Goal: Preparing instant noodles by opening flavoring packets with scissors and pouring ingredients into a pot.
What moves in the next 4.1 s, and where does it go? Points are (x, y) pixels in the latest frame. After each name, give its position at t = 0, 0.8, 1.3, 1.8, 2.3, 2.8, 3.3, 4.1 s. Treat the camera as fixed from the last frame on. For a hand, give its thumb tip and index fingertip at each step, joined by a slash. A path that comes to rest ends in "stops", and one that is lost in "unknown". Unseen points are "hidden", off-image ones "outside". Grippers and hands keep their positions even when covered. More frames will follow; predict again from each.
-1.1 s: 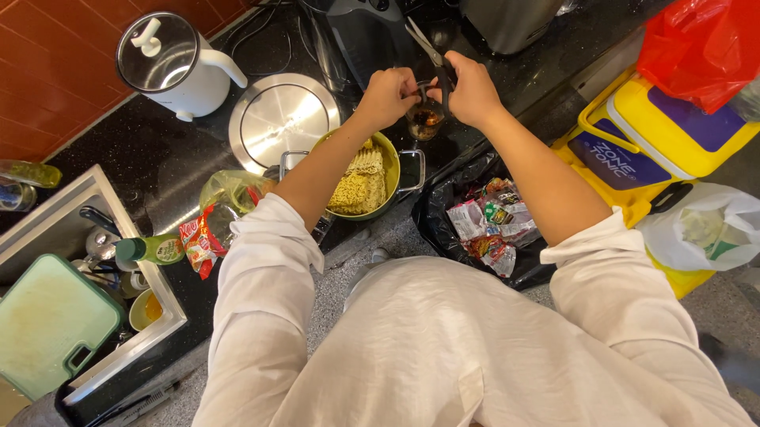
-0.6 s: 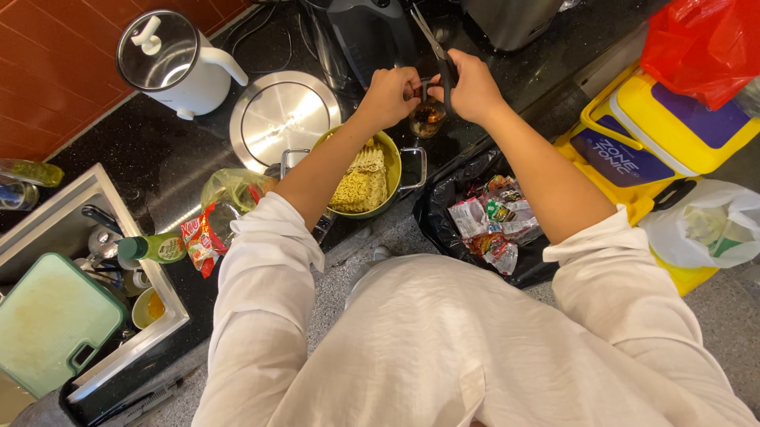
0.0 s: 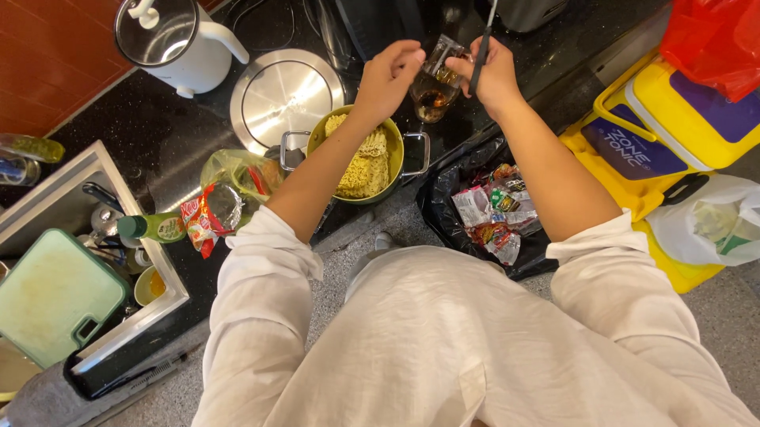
black-handled scissors: (484, 43) (493, 53) (604, 135) (558, 180) (535, 174) (359, 227) (322, 223) (310, 204)
clear sachet of amber seasoning oil: (444, 62) (452, 53) (561, 115) (528, 201) hidden hidden hidden hidden
clear sachet of dark sauce: hidden (310, 198) (310, 198) (310, 198) (310, 198) (310, 198) (309, 200) (290, 188)
left hand: (421, 57)/(418, 46) (339, 66)/(390, 31) (423, 110)/(483, 97) (444, 183)/(488, 171) (368, 232)/(404, 213) (225, 294)/(253, 253) (197, 308)/(223, 270) (192, 302)/(210, 267)
right hand: (448, 61)/(473, 57) (470, 44)/(486, 50) (576, 120)/(580, 131) (534, 190)/(541, 192) (513, 176)/(525, 174) (338, 229)/(351, 217) (309, 224)/(314, 215) (290, 196)/(294, 186)

